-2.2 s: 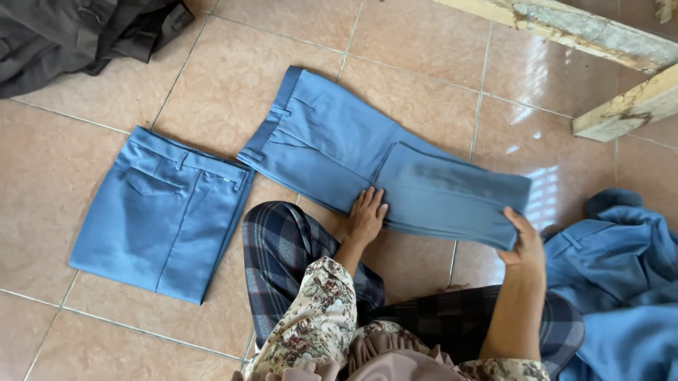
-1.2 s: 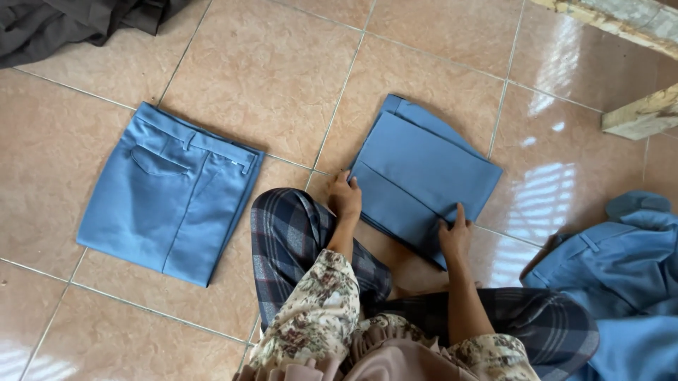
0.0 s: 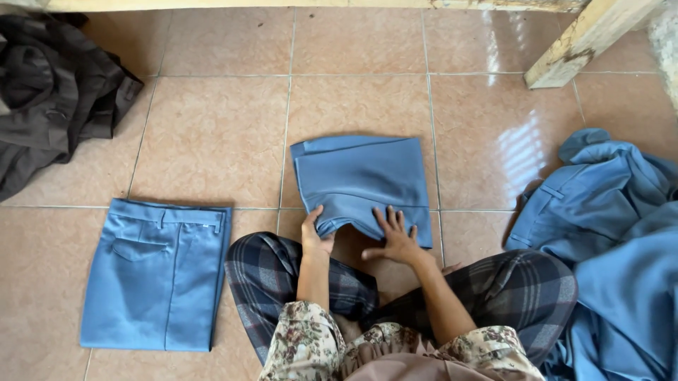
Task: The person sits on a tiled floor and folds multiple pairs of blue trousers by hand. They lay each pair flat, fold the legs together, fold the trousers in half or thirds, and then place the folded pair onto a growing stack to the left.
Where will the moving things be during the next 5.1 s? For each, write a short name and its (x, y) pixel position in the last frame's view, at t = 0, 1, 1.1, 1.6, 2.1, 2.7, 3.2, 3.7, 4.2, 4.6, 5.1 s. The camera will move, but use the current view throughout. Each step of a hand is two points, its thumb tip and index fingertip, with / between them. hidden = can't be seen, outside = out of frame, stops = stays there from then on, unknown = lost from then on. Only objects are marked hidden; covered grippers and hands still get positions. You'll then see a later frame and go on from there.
blue trousers: (362, 188) (361, 177) (363, 183) (364, 180) (362, 179) (360, 207) (326, 207) (85, 267) (146, 287) (150, 269) (150, 269)
left hand: (323, 206)/(320, 206) (359, 220)/(357, 213) (363, 224)/(361, 218) (366, 210)/(358, 193) (334, 226)/(313, 237) (348, 240)/(329, 217) (286, 239)/(270, 212) (79, 336)/(16, 337) (177, 346)/(143, 345) (209, 251)/(172, 250) (257, 205)/(226, 195)
right hand: (365, 249)/(375, 204) (400, 224)/(411, 211) (405, 225)/(416, 211) (401, 222)/(424, 207) (390, 215)/(399, 209) (418, 195)/(418, 198) (398, 145)/(400, 128) (163, 172)/(191, 136) (232, 227)/(222, 211) (228, 237)/(217, 214) (278, 200)/(274, 172)

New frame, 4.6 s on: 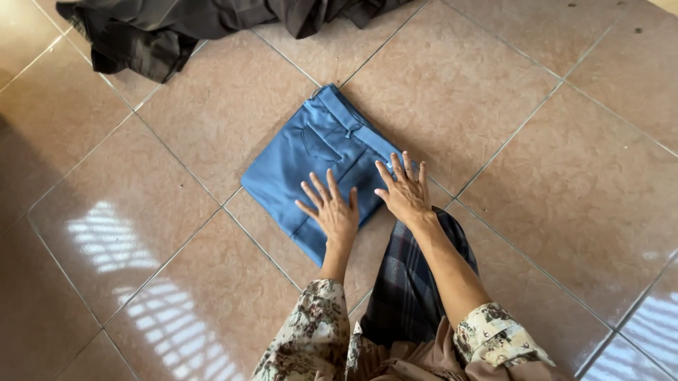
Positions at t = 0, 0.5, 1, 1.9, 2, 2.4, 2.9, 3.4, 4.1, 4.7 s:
left hand: (353, 192)/(327, 172) (422, 179)/(401, 153) (552, 242)/(539, 209) outside outside outside outside outside outside (615, 240)/(577, 232)
right hand: (376, 190)/(378, 163) (440, 186)/(452, 158) (563, 253)/(592, 236) outside outside outside outside outside outside (598, 309)/(606, 291)

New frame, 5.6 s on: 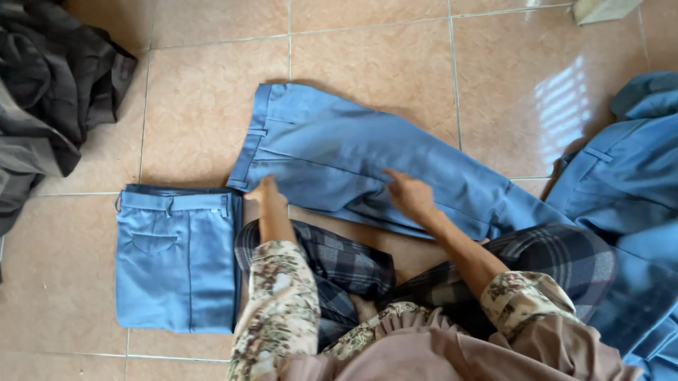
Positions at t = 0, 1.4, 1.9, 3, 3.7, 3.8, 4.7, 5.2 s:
blue trousers: (387, 169) (336, 153) (325, 147) (314, 152) stops
left hand: (291, 200)/(265, 194) (343, 181)/(341, 193) (315, 164)/(325, 172) (310, 193)/(312, 208) (299, 187)/(274, 178) (296, 190)/(271, 181) (309, 172)/(293, 158) (313, 171)/(295, 156)
right hand: (389, 191)/(385, 174) (403, 202)/(403, 171) (437, 199)/(431, 181) (480, 183)/(470, 159) (461, 184)/(479, 143) (464, 179)/(463, 139) (473, 150)/(485, 140) (470, 155)/(485, 133)

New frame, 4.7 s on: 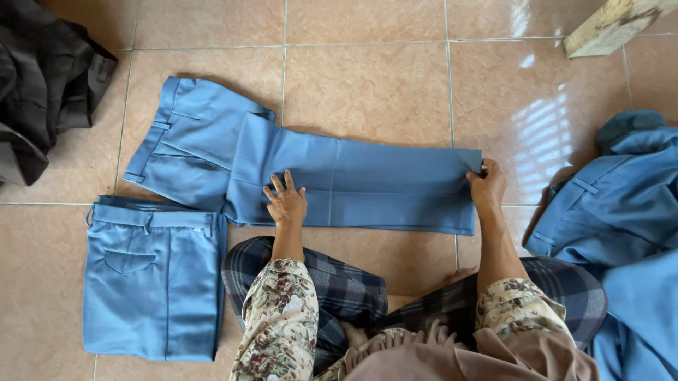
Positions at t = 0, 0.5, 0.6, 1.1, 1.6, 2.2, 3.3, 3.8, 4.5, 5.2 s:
blue trousers: (302, 171) (304, 170) (302, 172) (302, 171) (302, 171) (303, 178) (341, 165) (329, 162) (335, 169) (341, 170)
left hand: (301, 189)/(285, 174) (306, 188)/(288, 172) (324, 183)/(306, 164) (332, 180)/(319, 164) (353, 189)/(342, 171) (354, 201)/(345, 189) (341, 179)/(356, 180) (328, 182)/(318, 176) (333, 208)/(330, 193) (361, 183)/(352, 163)
right hand: (468, 174)/(481, 164) (466, 179)/(481, 158) (448, 176)/(462, 153) (451, 182)/(465, 165) (450, 189)/(464, 173) (456, 192)/(482, 181) (452, 188)/(480, 134) (458, 181)/(458, 161) (465, 202)/(475, 175) (445, 180)/(460, 164)

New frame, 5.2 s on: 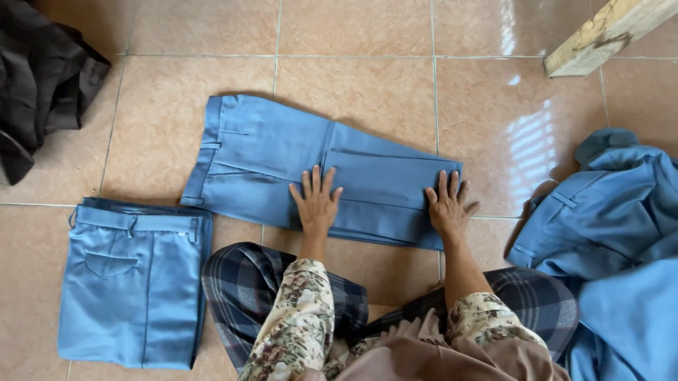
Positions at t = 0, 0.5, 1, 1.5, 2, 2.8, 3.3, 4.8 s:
blue trousers: (323, 175) (323, 175) (324, 174) (430, 196) (384, 200) (378, 195) (372, 194) (372, 194)
left hand: (344, 188)/(336, 169) (353, 209)/(351, 187) (341, 212)/(330, 192) (432, 246)/(428, 226) (309, 189)/(325, 194) (324, 232)/(303, 209) (339, 208)/(330, 191) (333, 209)/(319, 193)
right hand: (426, 188)/(441, 172) (436, 196)/(450, 180) (443, 198)/(454, 182) (542, 202)/(541, 182) (388, 216)/(391, 173) (412, 220)/(418, 198) (378, 208)/(383, 188) (406, 212)/(421, 194)

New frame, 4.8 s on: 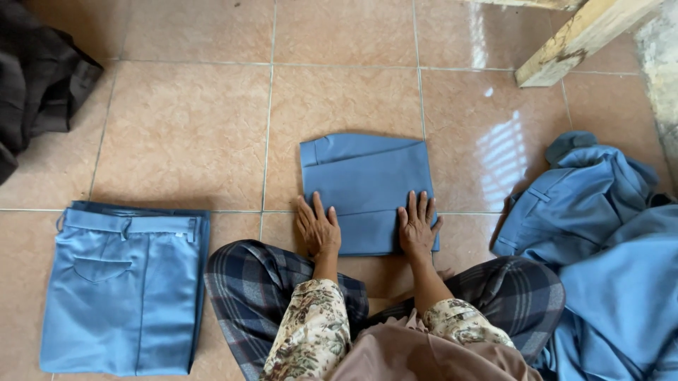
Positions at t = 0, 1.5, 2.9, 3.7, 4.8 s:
blue trousers: (369, 194) (343, 182) (352, 210) (116, 295) (102, 308)
left hand: (331, 207)/(317, 193) (361, 191)/(345, 179) (318, 237)/(308, 213) (144, 363)/(122, 369) (186, 225)/(151, 224)
right hand: (400, 209)/(413, 192) (383, 221)/(393, 213) (411, 186)/(410, 184) (174, 246)/(179, 210) (218, 219)/(210, 187)

